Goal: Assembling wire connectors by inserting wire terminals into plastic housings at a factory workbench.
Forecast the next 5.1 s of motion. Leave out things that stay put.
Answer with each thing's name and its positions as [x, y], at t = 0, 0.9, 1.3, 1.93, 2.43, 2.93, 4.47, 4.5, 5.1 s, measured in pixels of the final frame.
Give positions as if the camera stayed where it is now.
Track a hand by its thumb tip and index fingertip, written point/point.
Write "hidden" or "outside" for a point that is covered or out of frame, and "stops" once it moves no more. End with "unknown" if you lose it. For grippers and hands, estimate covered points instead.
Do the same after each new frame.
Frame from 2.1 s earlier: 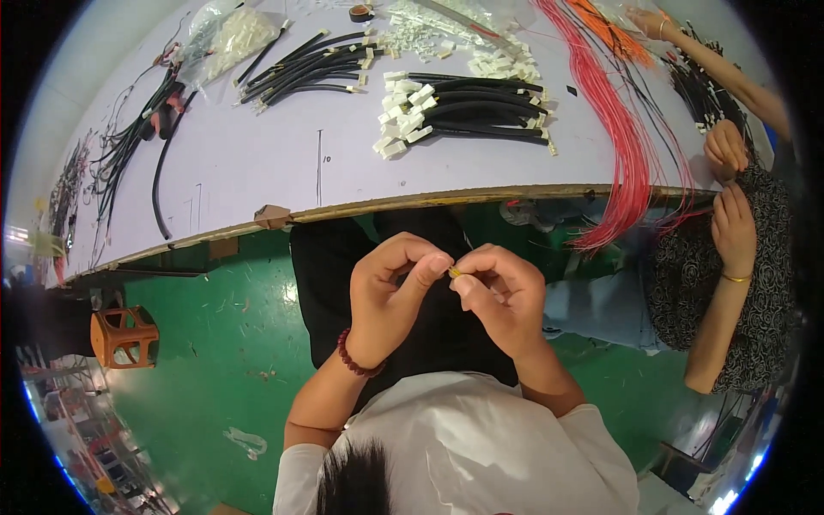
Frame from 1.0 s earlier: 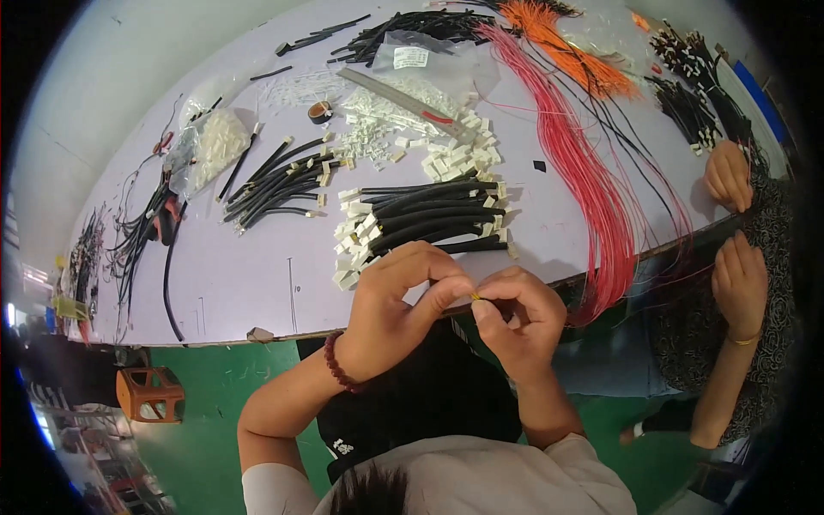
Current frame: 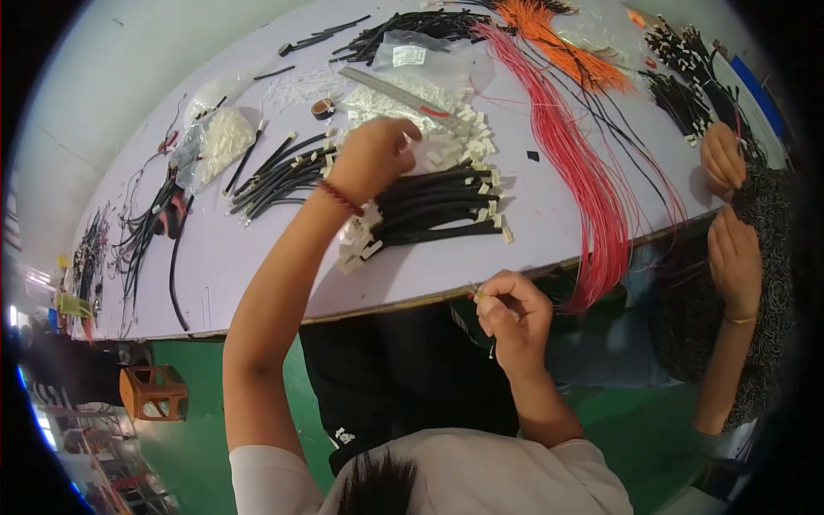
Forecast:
black sleeved cable: [492, 328] [402, 397] [411, 400] [426, 399] [424, 394] [416, 398] [416, 345] [413, 344] [423, 395]
white connector housing: hidden [358, 382] [370, 396] [389, 393] [385, 389] [381, 392] [362, 347] [360, 345] [389, 378]
left hand: [405, 154]/[414, 139] [350, 386]/[365, 370] [373, 403]/[372, 384] [393, 400]/[393, 386] [385, 394]/[390, 383] [385, 398]/[384, 385] [347, 347]/[361, 334] [347, 347]/[361, 333] [379, 375]/[396, 365]
right hand: [481, 301]/[483, 303] [393, 391]/[393, 391] [396, 396]/[396, 398] [409, 394]/[407, 394] [403, 399]/[400, 391] [399, 399]/[399, 394] [390, 153]/[388, 147] [387, 152]/[385, 146] [389, 386]/[382, 372]

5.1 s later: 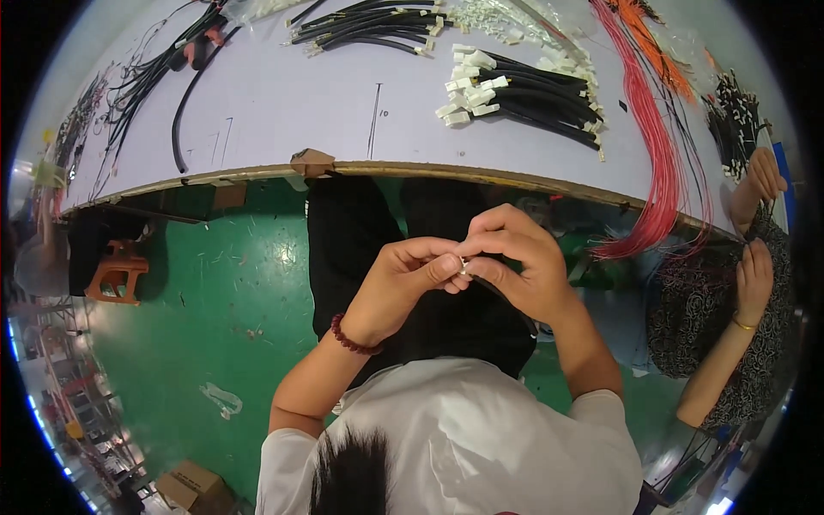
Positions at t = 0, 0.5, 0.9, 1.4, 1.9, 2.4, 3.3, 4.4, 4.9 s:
black sleeved cable: [496, 291] [490, 281] [498, 273] [509, 261] [521, 248] [530, 87] hidden hidden hidden
white connector housing: [458, 264] [462, 267] [462, 263] [469, 271] [480, 245] [490, 75] hidden hidden hidden
small white locking clip: hidden [473, 253] [470, 262] [476, 272] hidden hidden hidden hidden hidden
black sleeved cable: hidden hidden hidden hidden hidden hidden [391, 49] [477, 287] [470, 289]
left hand: [450, 258]/[467, 251] [457, 262]/[467, 257] [448, 255]/[455, 246] [459, 265]/[466, 257] [455, 245]/[466, 225] [400, 164]/[412, 153] [320, 76]/[311, 46] [442, 268]/[456, 260] [439, 273]/[447, 260]
right hand: [468, 271]/[465, 251] [482, 260]/[483, 241] [472, 269]/[481, 251] [475, 282]/[486, 261] [497, 256]/[507, 233] [512, 87]/[516, 75] [444, 41]/[445, 46] [485, 307]/[494, 288] [476, 301]/[467, 292]

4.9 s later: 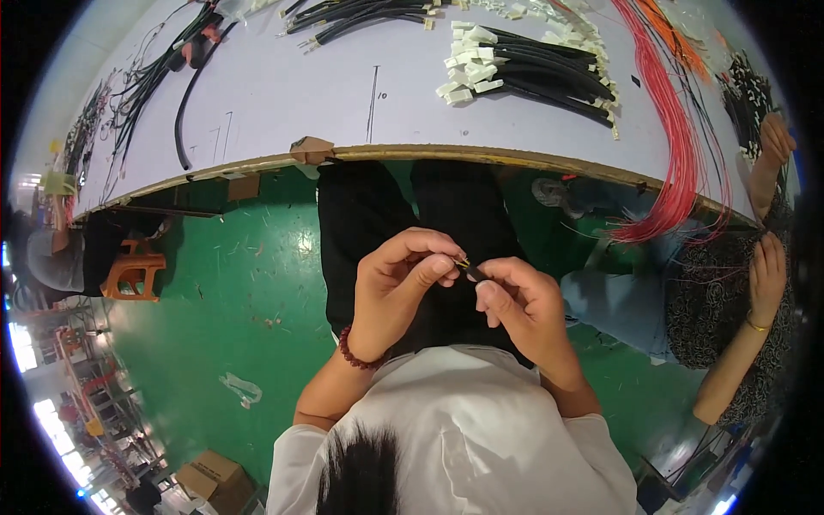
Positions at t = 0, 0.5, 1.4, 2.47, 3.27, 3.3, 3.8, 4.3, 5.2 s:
black sleeved cable: [478, 276] [484, 286] [490, 282] [501, 289] [543, 266] [548, 263] [587, 232] [592, 234] [499, 303]
left hand: [444, 260]/[452, 246] [455, 272]/[454, 269] [461, 264]/[459, 265] [462, 255]/[462, 254] [466, 155]/[475, 142] [467, 132]/[475, 119] [515, 15]/[514, 11] [542, 4]/outside [459, 277]/[451, 245]
right hand: [484, 288]/[476, 279] [482, 285]/[474, 272] [483, 276]/[481, 268] [483, 268]/[478, 265] [537, 226]/[532, 223] [546, 222]/[540, 217] [590, 195]/[587, 195] [594, 198]/[589, 196] [496, 278]/[492, 277]

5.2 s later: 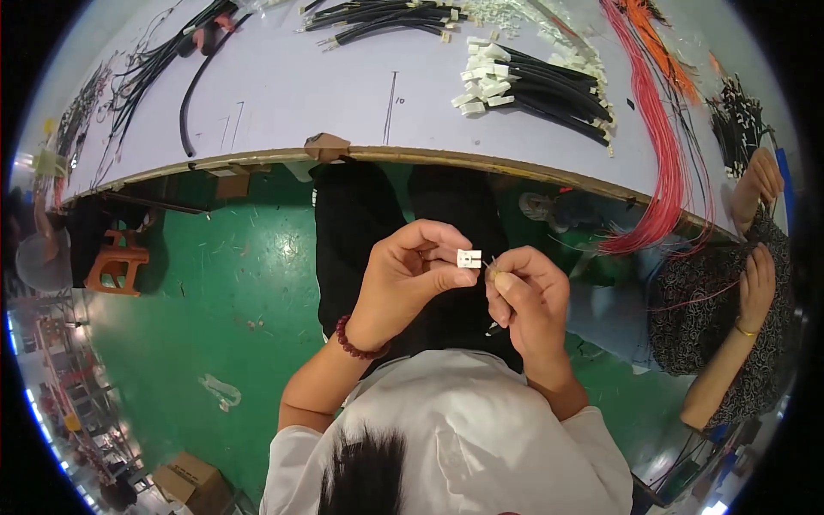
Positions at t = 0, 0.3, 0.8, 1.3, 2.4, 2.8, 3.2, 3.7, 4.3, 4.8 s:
black sleeved cable: [503, 301] [504, 299] [526, 283] [546, 255] [550, 264] [511, 288] [509, 289] [516, 290] [512, 294] [505, 293]
white connector housing: [469, 259] [460, 251] [443, 52] hidden hidden hidden hidden hidden hidden hidden
white connector housing: hidden hidden hidden hidden [512, 211] [478, 246] [467, 255] [472, 259] [471, 262] [473, 268]
left hand: [468, 274]/[461, 244] [458, 265]/[459, 232] [449, 55]/[463, 43] outside [518, 213]/[513, 208] [476, 249]/[480, 238] [469, 262]/[470, 244] [474, 270]/[475, 247] [474, 276]/[476, 250] [473, 281]/[476, 254]
right hand: [501, 277]/[497, 276] [500, 271]/[495, 271] [515, 252]/[513, 252] [539, 230]/[535, 230] [547, 240]/[543, 240] [507, 268]/[504, 270] [496, 279]/[495, 279] [503, 279]/[501, 279] [499, 282]/[493, 282] [491, 287]/[489, 286]

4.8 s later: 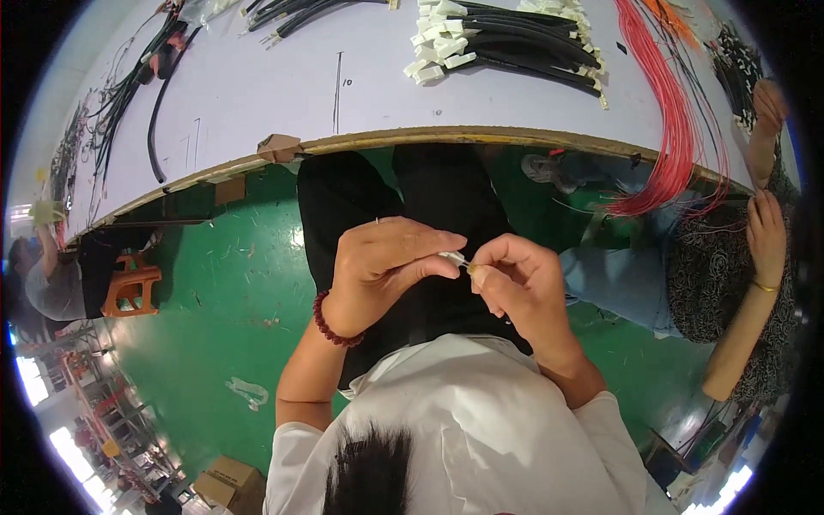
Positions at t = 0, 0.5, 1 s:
left hand: [454, 271]/[453, 241] [460, 282]/[462, 256] [456, 279]/[457, 270]

